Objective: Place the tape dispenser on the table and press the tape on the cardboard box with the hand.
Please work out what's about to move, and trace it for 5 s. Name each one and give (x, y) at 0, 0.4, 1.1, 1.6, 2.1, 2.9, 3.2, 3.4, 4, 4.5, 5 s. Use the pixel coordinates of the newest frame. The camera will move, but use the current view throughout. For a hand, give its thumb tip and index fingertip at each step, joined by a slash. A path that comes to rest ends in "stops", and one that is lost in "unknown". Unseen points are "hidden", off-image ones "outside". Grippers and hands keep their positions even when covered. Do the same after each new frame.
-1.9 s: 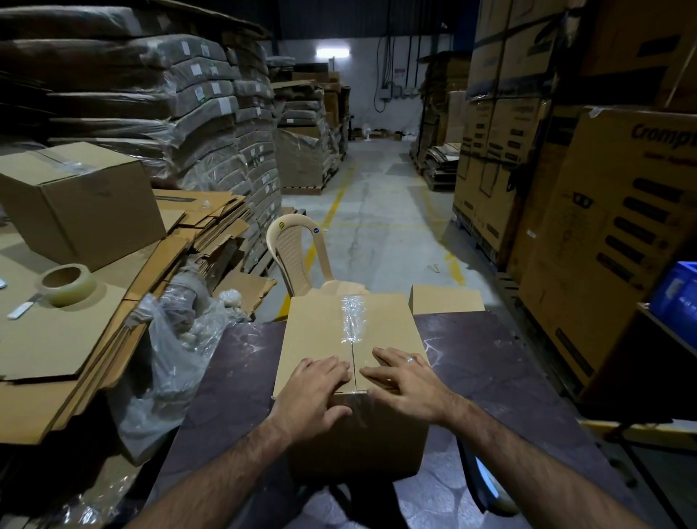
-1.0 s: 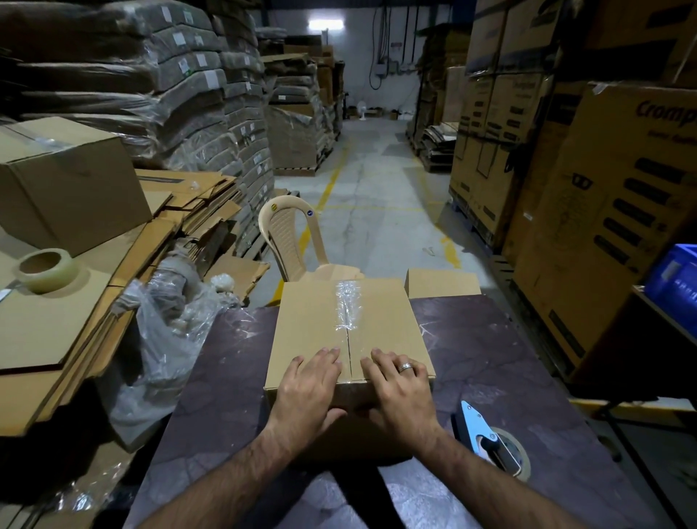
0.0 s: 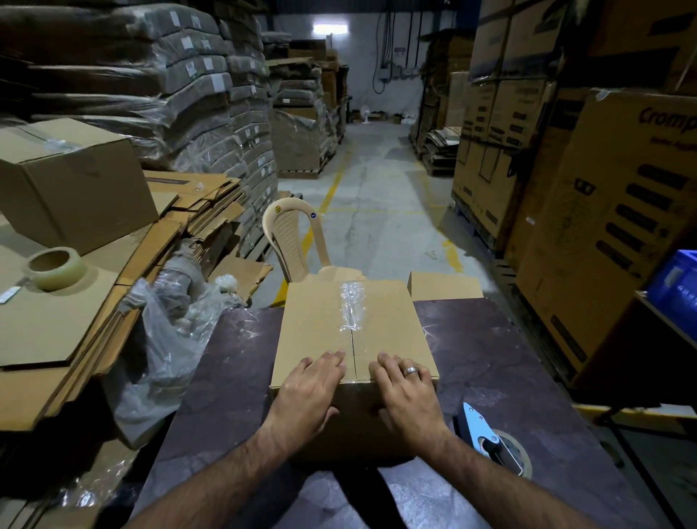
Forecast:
left hand: (336, 430)/(340, 368) (347, 389)/(343, 365) (345, 429)/(341, 368) (348, 385)/(344, 369) (348, 386)/(345, 364) (343, 384)/(346, 367) (342, 379)/(347, 369) (345, 382)/(350, 366) (352, 381)/(341, 357) (341, 396)/(350, 332) (344, 398)/(345, 335)
right hand: (383, 429)/(376, 372) (361, 386)/(377, 371) (371, 412)/(375, 365) (359, 379)/(378, 369) (364, 388)/(375, 364) (360, 383)/(378, 371) (363, 377)/(377, 375) (361, 381)/(366, 367) (361, 389)/(359, 344) (372, 396)/(356, 333) (363, 426)/(377, 374)

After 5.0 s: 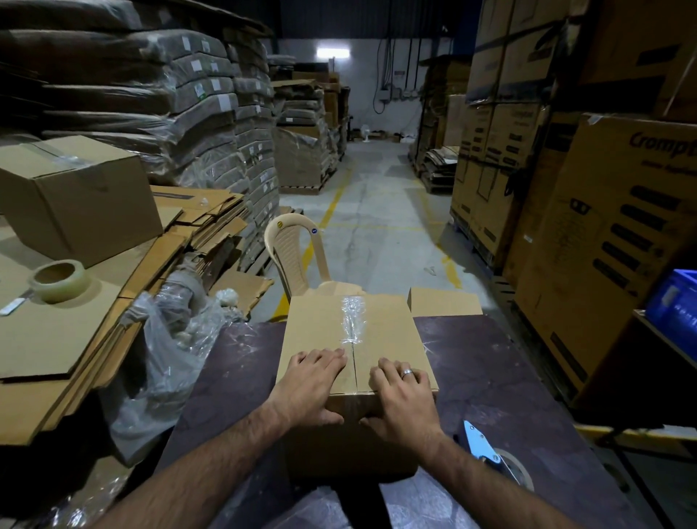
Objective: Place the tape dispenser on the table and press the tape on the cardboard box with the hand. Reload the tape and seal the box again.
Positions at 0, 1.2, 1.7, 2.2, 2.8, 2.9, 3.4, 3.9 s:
blue tape dispenser with clear tape roll: (493, 458) (493, 458) (493, 458) (507, 474) (506, 472) (507, 471) (534, 412) (511, 341)
left hand: (345, 413)/(347, 350) (406, 407)/(401, 374) (476, 440)/(473, 423) (483, 463)/(466, 443) (482, 482)/(478, 466) (482, 479)/(478, 463) (518, 436)/(489, 411) (507, 375)/(466, 346)
right hand: (364, 442)/(378, 390) (460, 397)/(441, 379) (529, 447)/(498, 421) (522, 469)/(521, 455) (526, 479)/(524, 483) (526, 475)/(523, 481) (551, 408)/(540, 393) (524, 328)/(527, 307)

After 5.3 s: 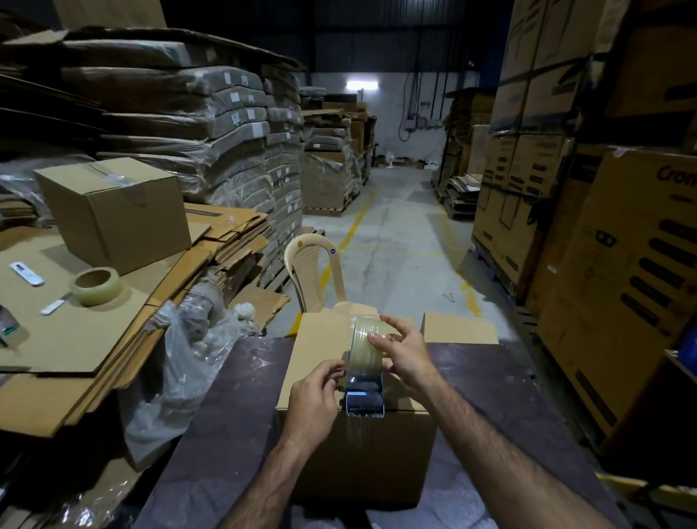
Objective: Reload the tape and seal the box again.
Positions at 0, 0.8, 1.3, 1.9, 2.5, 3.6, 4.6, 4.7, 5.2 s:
blue tape dispenser with clear tape roll: (366, 365) (365, 367) (365, 366) (362, 364) (364, 363) (362, 367) (366, 376) (369, 388) (361, 368)
left hand: (331, 379)/(345, 360) (346, 350)/(351, 353) (368, 336)/(351, 340) (379, 342)/(362, 337) (387, 333)/(358, 311) (385, 321)/(367, 331) (391, 307)/(350, 303) (401, 329)/(357, 311) (376, 318)/(363, 316)
right hand: (366, 335)/(375, 315) (376, 339)/(387, 324) (368, 402)/(374, 381) (361, 393)/(361, 385) (368, 385)/(358, 372) (357, 426)/(357, 425) (365, 438)/(365, 444) (368, 439)/(365, 444) (360, 454)/(355, 457)

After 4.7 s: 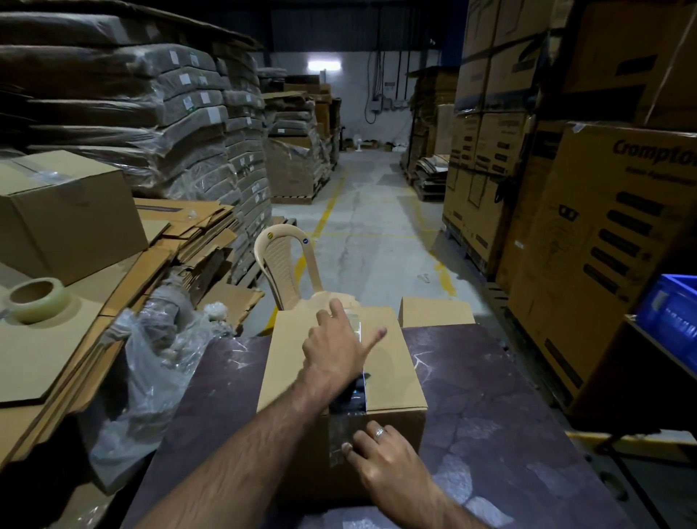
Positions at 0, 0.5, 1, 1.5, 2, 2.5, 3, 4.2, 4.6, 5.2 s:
blue tape dispenser with clear tape roll: (351, 387) (341, 366) stops
left hand: (380, 323)/(332, 308) (353, 313)/(340, 311) (366, 300)/(338, 298) (302, 488)/(317, 460) (327, 481)/(327, 457) (331, 469)/(327, 465) (336, 463)/(332, 460) (322, 453)/(319, 449) (322, 435)/(327, 437) (340, 441)/(332, 434)
right hand: (353, 444)/(350, 448) (345, 461)/(341, 462) (351, 473)/(345, 473) (367, 488)/(349, 465) (371, 500)/(346, 469) (364, 502)/(346, 463) (363, 474)/(369, 404) (356, 451)/(361, 459) (353, 445)/(361, 457) (348, 443)/(360, 456)

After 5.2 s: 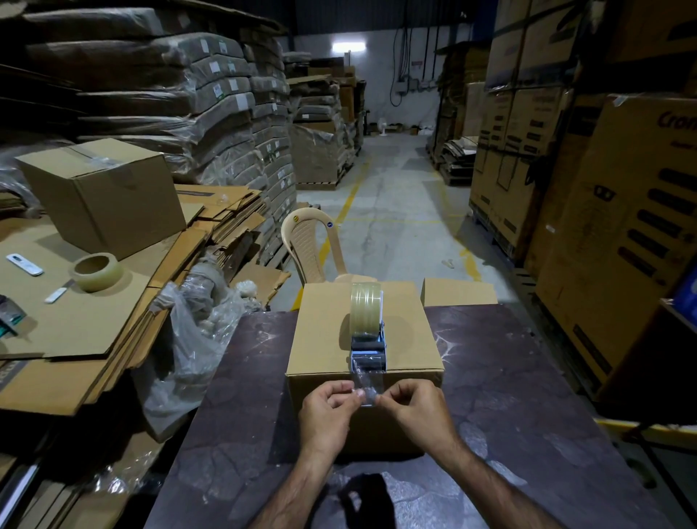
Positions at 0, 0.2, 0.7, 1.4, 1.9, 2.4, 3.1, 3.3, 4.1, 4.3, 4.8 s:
left hand: (364, 393)/(356, 387) (363, 394)/(356, 388) (362, 394)/(355, 385) (364, 394)/(357, 387) (362, 392)/(363, 403) (359, 392)/(360, 405) (358, 391)/(359, 406) (357, 392)/(359, 408) (357, 396)/(359, 414) (342, 390)/(352, 412) (313, 372)/(322, 390)
right hand: (370, 394)/(381, 406) (371, 395)/(381, 407) (380, 401)/(388, 400) (371, 394)/(390, 386) (379, 390)/(394, 384) (373, 394)/(388, 382) (385, 393)/(391, 382) (383, 392)/(390, 385) (391, 396)/(396, 392) (408, 387)/(407, 394) (411, 351)/(408, 351)

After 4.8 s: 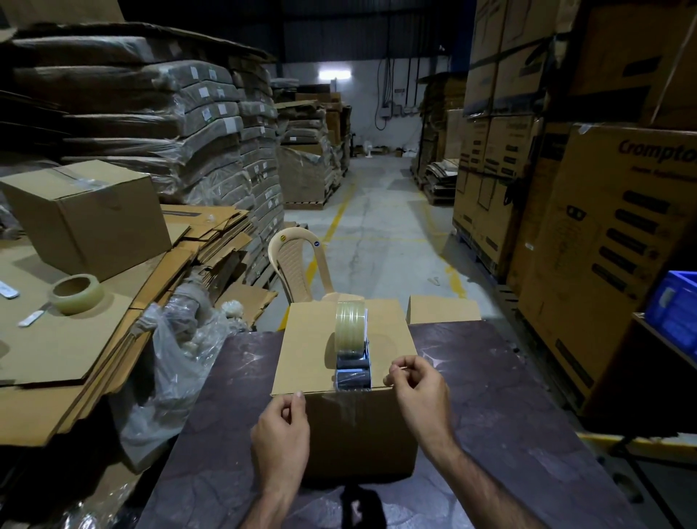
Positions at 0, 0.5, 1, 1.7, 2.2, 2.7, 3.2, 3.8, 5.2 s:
blue tape dispenser with clear tape roll: (352, 345) (352, 345) (353, 346) (352, 345) (351, 345) (356, 348) (363, 347) (462, 339) (482, 433)
left hand: (298, 392)/(307, 410) (340, 388)/(329, 365) (344, 399)/(329, 376) (344, 410)/(330, 383) (340, 339)/(329, 331) (366, 316)/(339, 311) (359, 310)/(343, 322) (449, 312)/(444, 321) (464, 442)/(467, 445)
right hand: (395, 368)/(392, 368) (376, 374)/(375, 364) (375, 375)/(374, 364) (373, 371)/(372, 362) (376, 359)/(375, 350) (377, 364)/(376, 354) (389, 339)/(376, 355) (486, 341)/(480, 349) (511, 456)/(494, 438)

